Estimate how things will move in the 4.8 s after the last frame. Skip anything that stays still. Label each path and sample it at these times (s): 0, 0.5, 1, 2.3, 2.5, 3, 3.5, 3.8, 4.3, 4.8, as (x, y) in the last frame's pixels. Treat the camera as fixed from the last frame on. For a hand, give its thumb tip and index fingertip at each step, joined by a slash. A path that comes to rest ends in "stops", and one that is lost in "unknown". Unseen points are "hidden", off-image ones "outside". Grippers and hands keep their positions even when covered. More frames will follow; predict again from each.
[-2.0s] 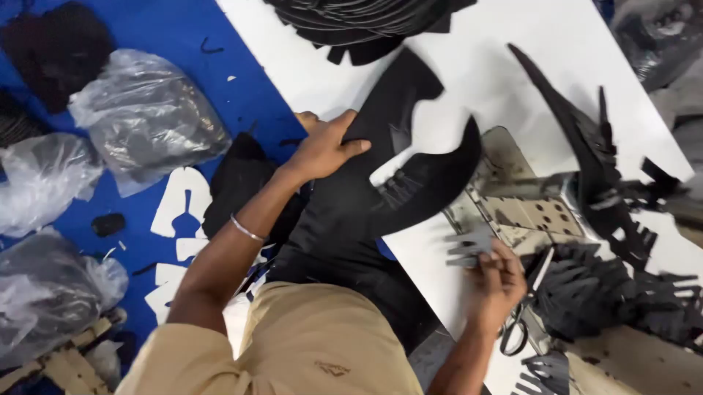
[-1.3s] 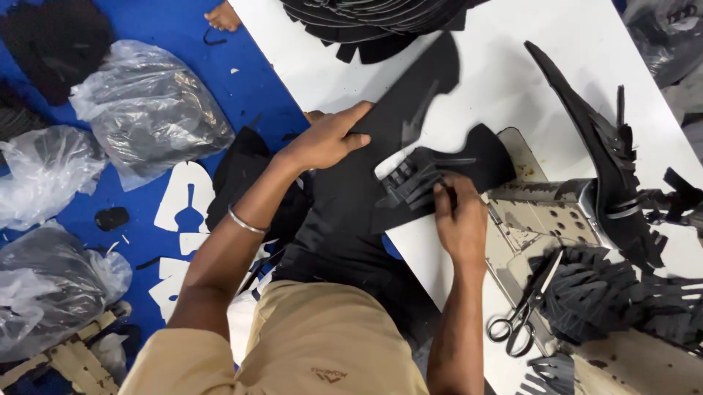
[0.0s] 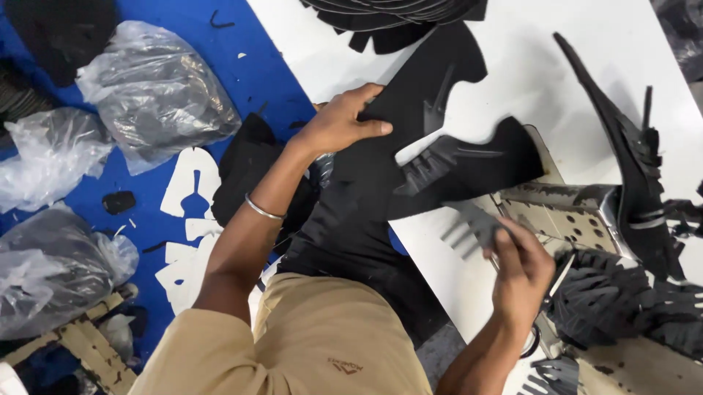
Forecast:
black shoe upper: (401, 137) (385, 147) (388, 147) (491, 282) (490, 285) (487, 275) (487, 262) (480, 263) stops
gray pronged overlay piece: (472, 228) (408, 127) (401, 132) (491, 282) (487, 285) (483, 284) (483, 268) (476, 267) (476, 262) (470, 264)
left hand: (389, 126)/(388, 90) (376, 112)/(374, 100) (388, 129)/(367, 111) (497, 277)/(547, 240) (489, 271)/(501, 258) (484, 268)/(497, 258) (482, 257)/(492, 247) (476, 254)/(485, 247) (471, 256)/(479, 248) (466, 258)/(474, 249)
right hand: (500, 233)/(499, 219) (424, 104)/(418, 101) (405, 109)/(398, 105) (493, 301)/(482, 302) (486, 299)/(481, 300) (486, 298)/(483, 299) (489, 280)/(482, 280) (479, 281)/(474, 282) (477, 276)/(474, 274) (504, 282)/(477, 280)

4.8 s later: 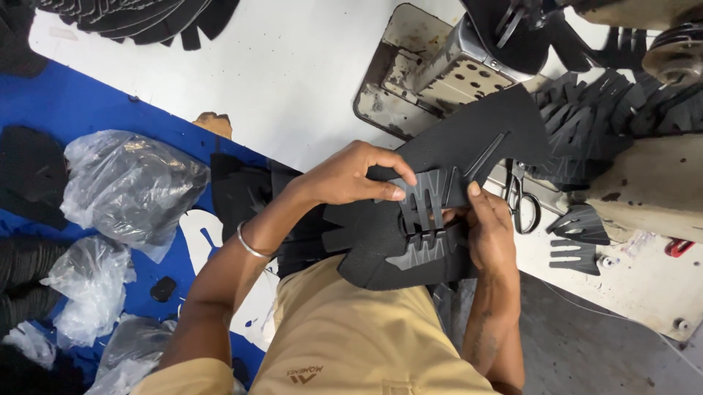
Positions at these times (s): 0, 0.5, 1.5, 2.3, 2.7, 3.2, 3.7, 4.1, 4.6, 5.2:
black shoe upper: (428, 187) (429, 184) (423, 189) (422, 193) (421, 193) (421, 192) (419, 194) (426, 191) (445, 170) (436, 137)
gray pronged overlay piece: (423, 195) (420, 195) (419, 199) (417, 202) (416, 201) (417, 199) (413, 202) (412, 206) (419, 210) (424, 144)
left hand: (400, 200)/(409, 183) (399, 198)/(408, 182) (401, 197)/(414, 180) (400, 203)/(416, 177) (399, 200)/(415, 177) (399, 199)/(413, 176) (396, 199)/(412, 175) (414, 199)/(441, 121) (420, 196)/(440, 180) (432, 123)/(457, 112)
right hand: (474, 186)/(451, 200) (440, 202)/(439, 204) (441, 207)/(440, 206) (438, 211)/(433, 204) (438, 205)/(435, 208) (448, 196)/(437, 203) (434, 207)/(433, 207) (435, 209)/(438, 212) (448, 214)/(446, 213) (453, 159)/(451, 151)

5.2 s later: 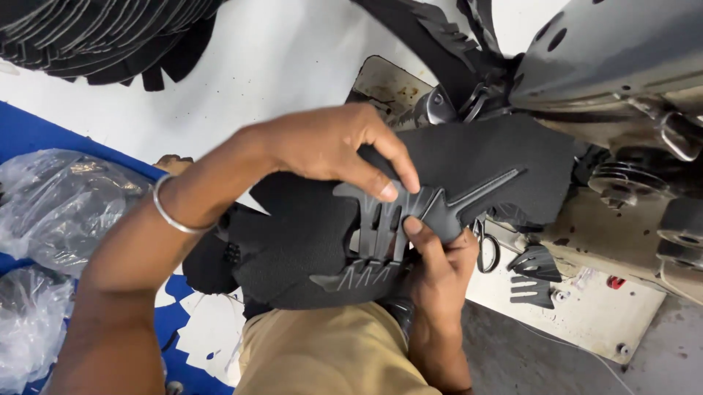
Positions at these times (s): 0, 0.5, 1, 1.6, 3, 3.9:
black shoe upper: (395, 208) (366, 177) (364, 163) (396, 180) (390, 123) (368, 122)
gray pronged overlay piece: (384, 214) (393, 159) (405, 138) (417, 161) (404, 133) (398, 131)
left hand: (389, 204)/(412, 191) (395, 149)/(421, 134) (405, 120)/(431, 106) (425, 134)/(434, 85) (422, 178)/(432, 161) (409, 181)/(421, 161)
right hand: (412, 225)/(410, 217) (422, 173)/(421, 173) (434, 149)/(429, 151) (460, 189)/(457, 187) (444, 175)/(458, 150) (440, 173)/(453, 151)

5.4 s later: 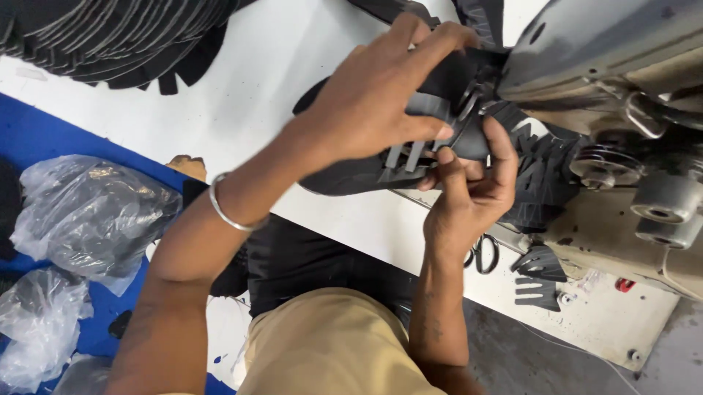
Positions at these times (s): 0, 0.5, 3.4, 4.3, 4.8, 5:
black shoe upper: (406, 148) (406, 137) (431, 132) (354, 122) stops
gray pronged overlay piece: (423, 126) (424, 113) (453, 136) (397, 138) stops
black shoe upper: (450, 13) (450, 13) (450, 13) (246, 112) (229, 135) (219, 163)
black-handled scissors: (481, 250) (481, 250) (481, 250) (400, 255) (295, 177) (294, 165)
left hand: (445, 123)/(466, 27) (453, 124)/(439, 87) (426, 144)/(424, 107) (269, 78)/(251, 90) (276, 143)/(252, 148) (274, 165)/(252, 169)
right hand: (447, 147)/(485, 122) (459, 133)/(495, 106) unknown

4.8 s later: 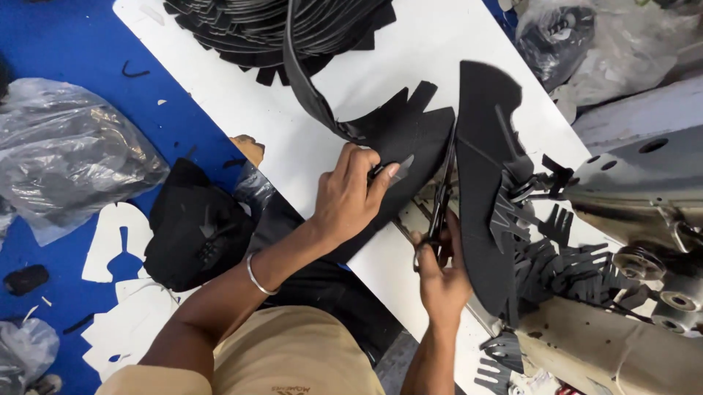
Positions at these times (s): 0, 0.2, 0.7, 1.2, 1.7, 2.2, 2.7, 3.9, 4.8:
black shoe upper: (485, 187) (485, 187) (509, 222) (576, 246) (554, 227) (537, 210) (542, 214) (545, 213) (560, 214)
gray pronged overlay piece: (510, 214) (510, 214) (523, 232) (592, 245) (574, 222) (552, 228) (547, 233) (550, 235) (562, 234)
black shoe upper: (384, 148) (384, 168) (599, 160) hidden hidden hidden hidden hidden hidden
black-handled scissors: (439, 208) (443, 200) (473, 267) stops
left hand: (395, 170)/(373, 163) (395, 187)/(376, 182) (585, 160)/(606, 125) (525, 226)/(544, 197) (523, 213)/(528, 194) (527, 193)/(562, 173) (525, 224)/(520, 171) (526, 231)/(536, 188) (527, 231)/(535, 187)
right hand: (419, 242)/(443, 211) (420, 237)/(445, 211) (493, 318)/(503, 304) (611, 291)/(659, 297) (543, 231)/(551, 220) (516, 239)/(539, 228) (560, 246)/(566, 244) (558, 235)/(556, 243) (543, 234)/(555, 250)

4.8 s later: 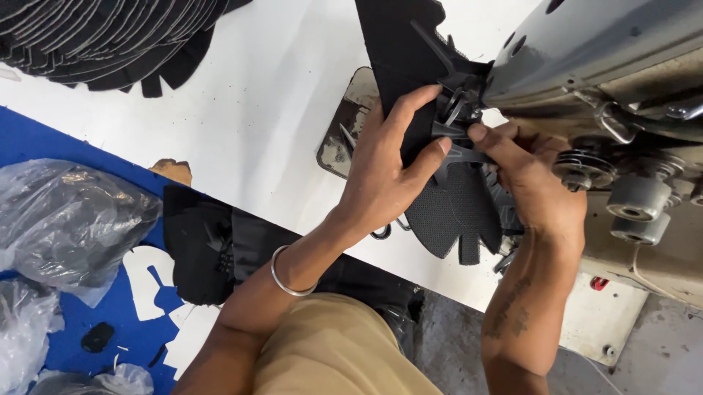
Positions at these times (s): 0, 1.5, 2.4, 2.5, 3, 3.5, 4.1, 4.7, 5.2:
black shoe upper: (434, 126) (434, 122) (431, 124) (432, 123) (431, 122) (417, 141) (395, 110) (391, 107) (388, 113)
gray pronged overlay piece: (456, 146) (464, 148) (463, 149) (464, 148) (456, 146) (434, 146) (429, 111) stops
left hand: (447, 144)/(435, 88) (459, 133)/(436, 87) (457, 142)/(436, 89) (458, 143)/(436, 89) (443, 137)/(431, 78) (432, 124)/(449, 56) (446, 107)/(474, 100) (450, 103)/(479, 92) (450, 108)/(494, 97)
right hand: (482, 132)/(499, 145) (480, 135)/(487, 137) (490, 138)/(496, 130) (494, 134)/(497, 128) (470, 135)/(487, 126) (452, 151)/(465, 119) (436, 140)/(487, 119) (435, 135)/(483, 118) (436, 152)/(492, 137)

